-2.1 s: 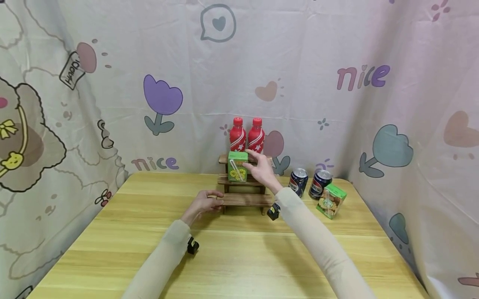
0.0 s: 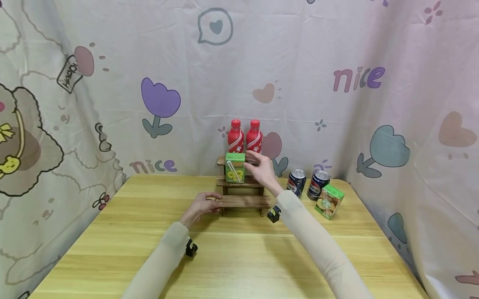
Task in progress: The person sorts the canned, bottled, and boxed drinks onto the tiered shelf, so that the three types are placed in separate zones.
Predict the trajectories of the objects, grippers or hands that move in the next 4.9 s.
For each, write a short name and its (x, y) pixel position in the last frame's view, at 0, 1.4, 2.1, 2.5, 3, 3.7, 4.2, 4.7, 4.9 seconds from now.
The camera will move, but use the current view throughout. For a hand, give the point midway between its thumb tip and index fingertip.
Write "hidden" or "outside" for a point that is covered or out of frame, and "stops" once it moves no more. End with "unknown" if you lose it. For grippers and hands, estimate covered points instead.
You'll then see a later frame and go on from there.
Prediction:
right hand: (239, 158) (275, 177) (303, 181) (317, 183) (329, 187) (333, 195) stops

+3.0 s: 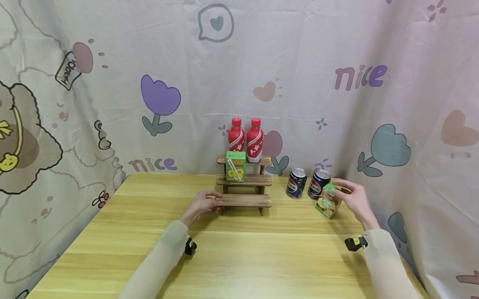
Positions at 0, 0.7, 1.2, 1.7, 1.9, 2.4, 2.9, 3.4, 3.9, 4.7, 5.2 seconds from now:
green juice box with orange picture: (329, 201) (329, 200) (329, 201) (326, 200) (325, 199) (316, 198) (305, 194) (292, 188) (282, 181) (265, 171) (260, 167)
right hand: (330, 186) (334, 194) (335, 194) (333, 193) (332, 192) (323, 191) (310, 187) (298, 180) (286, 171) (267, 161) (261, 158)

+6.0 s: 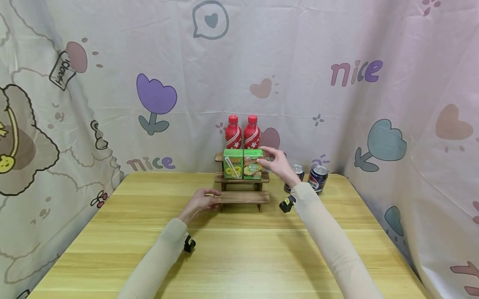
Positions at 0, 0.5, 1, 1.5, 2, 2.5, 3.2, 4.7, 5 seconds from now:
right hand: (254, 154) (253, 153) (254, 154) (256, 155) (265, 160) (278, 165) (303, 166) (319, 172) (316, 174)

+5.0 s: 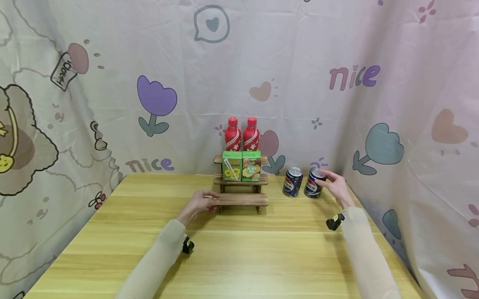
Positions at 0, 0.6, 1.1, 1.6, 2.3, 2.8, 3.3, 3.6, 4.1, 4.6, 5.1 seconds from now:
dark blue Pepsi can: (315, 183) (315, 183) (315, 184) (314, 188) (308, 187) (292, 188) (285, 189) (279, 190) (266, 191) (255, 190) (246, 187)
right hand: (315, 176) (313, 179) (316, 177) (314, 181) (308, 179) (292, 180) (284, 182) (278, 182) (264, 183) (251, 183) (241, 180)

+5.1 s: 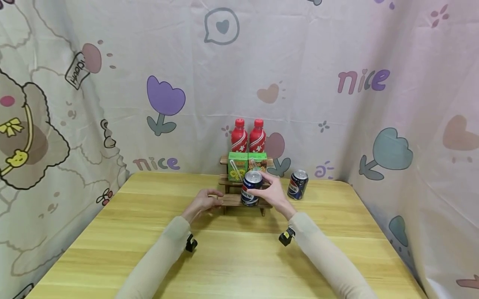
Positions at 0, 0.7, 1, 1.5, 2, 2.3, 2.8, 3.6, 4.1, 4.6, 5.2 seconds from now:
dark blue Pepsi can: (251, 189) (241, 189) (238, 189) stops
right hand: (246, 181) (235, 182) (231, 182) (230, 182) (230, 183) (230, 182) (231, 182) (251, 186) (265, 189) (275, 191) (291, 183)

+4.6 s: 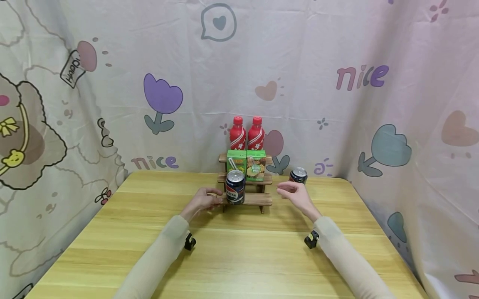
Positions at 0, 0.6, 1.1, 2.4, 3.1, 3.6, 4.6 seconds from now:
dark blue Pepsi can: (298, 178) (298, 178) (298, 178) (297, 184) (294, 188) (289, 188) (274, 188)
right hand: (274, 189) (290, 180) (299, 177) (296, 178) (295, 181) (289, 180) (273, 181)

